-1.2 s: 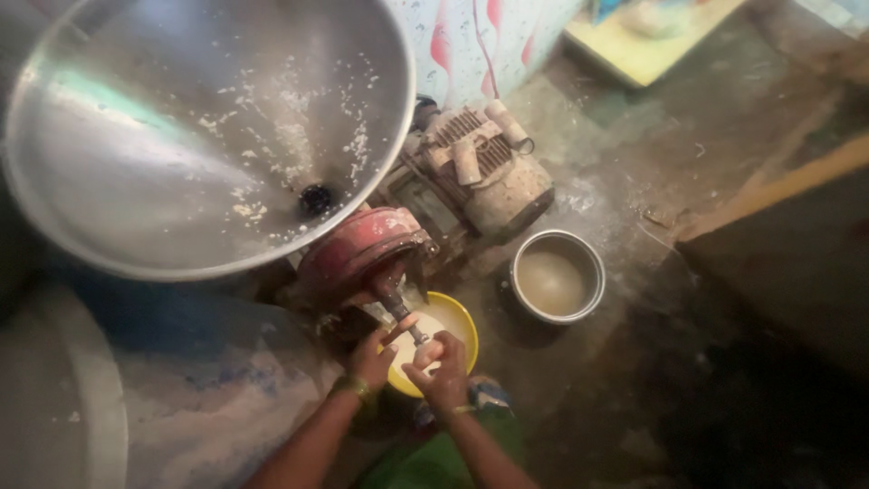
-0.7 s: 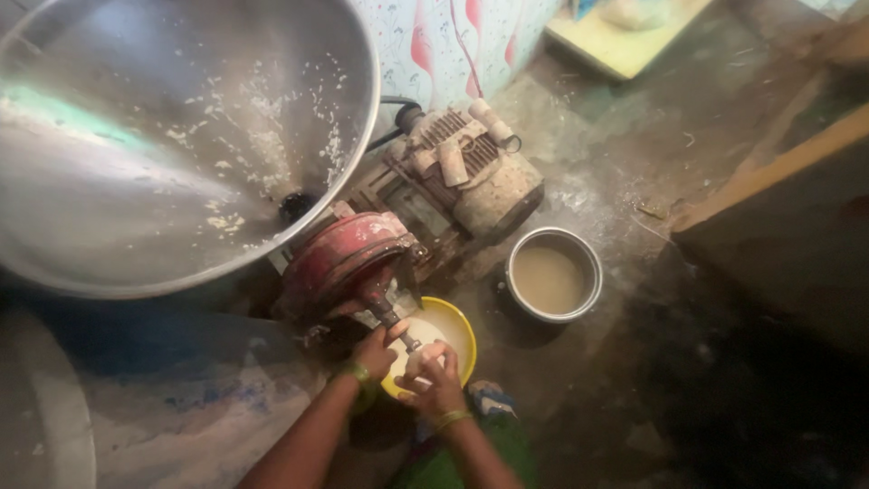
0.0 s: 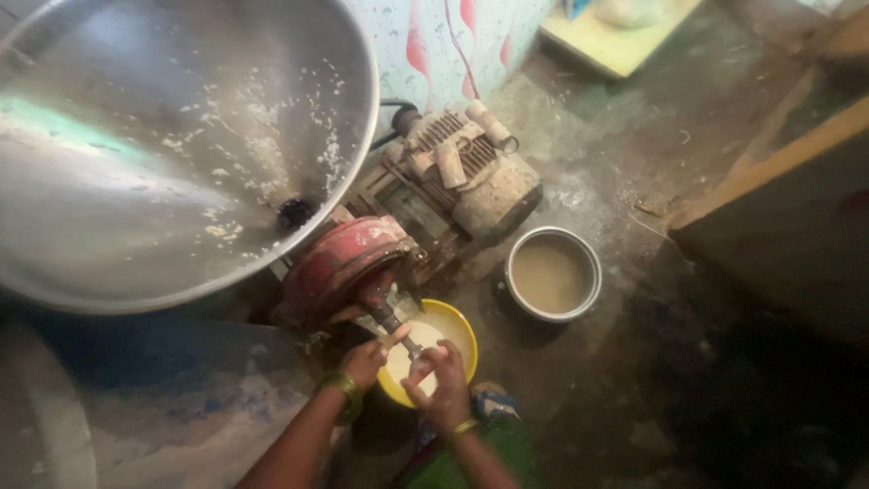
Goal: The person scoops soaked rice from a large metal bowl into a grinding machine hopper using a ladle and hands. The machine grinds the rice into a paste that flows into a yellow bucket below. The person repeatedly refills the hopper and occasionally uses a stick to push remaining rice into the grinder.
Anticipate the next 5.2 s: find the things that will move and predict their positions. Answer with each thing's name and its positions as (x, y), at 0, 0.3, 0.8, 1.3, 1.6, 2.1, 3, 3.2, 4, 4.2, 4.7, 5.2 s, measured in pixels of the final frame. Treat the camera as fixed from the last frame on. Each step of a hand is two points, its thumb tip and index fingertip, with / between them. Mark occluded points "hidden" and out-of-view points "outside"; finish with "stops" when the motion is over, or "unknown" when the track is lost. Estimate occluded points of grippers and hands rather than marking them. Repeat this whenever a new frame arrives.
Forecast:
left hand: (386, 353)/(386, 351) (381, 350)/(377, 360) (379, 349)/(378, 360) (379, 351)/(376, 366) (379, 351)/(375, 366) (378, 353)/(373, 369) (381, 356)/(381, 367) (379, 357)/(381, 367) (372, 350)/(379, 373) (372, 352)/(380, 375) (375, 352)/(381, 375) (381, 350)/(384, 354)
right hand: (411, 380)/(428, 351) (428, 354)/(435, 341) (415, 373)/(439, 335) (411, 376)/(432, 341) (422, 358)/(430, 346) (431, 349)/(426, 352) (416, 377)/(459, 335) (402, 391)/(449, 338) (404, 389)/(434, 342) (406, 385)/(431, 340) (411, 376)/(432, 340) (412, 373)/(430, 342)

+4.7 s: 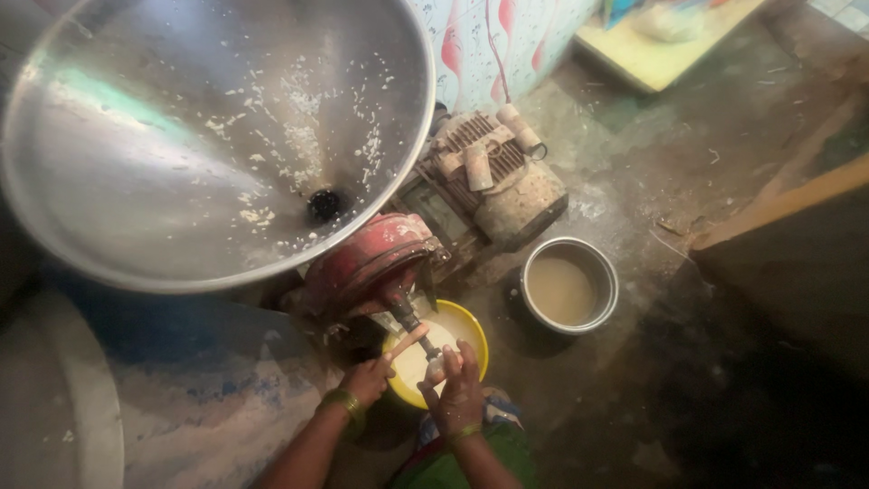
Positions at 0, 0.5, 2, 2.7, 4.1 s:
left hand: (388, 354)/(391, 377) (394, 351)/(396, 356) (405, 334)/(409, 345) (386, 315)/(392, 313) (447, 303)/(447, 290)
right hand: (423, 382)/(449, 348) (425, 379)/(447, 350) (425, 379)/(444, 355) (428, 369)/(447, 347) (407, 369)/(453, 342)

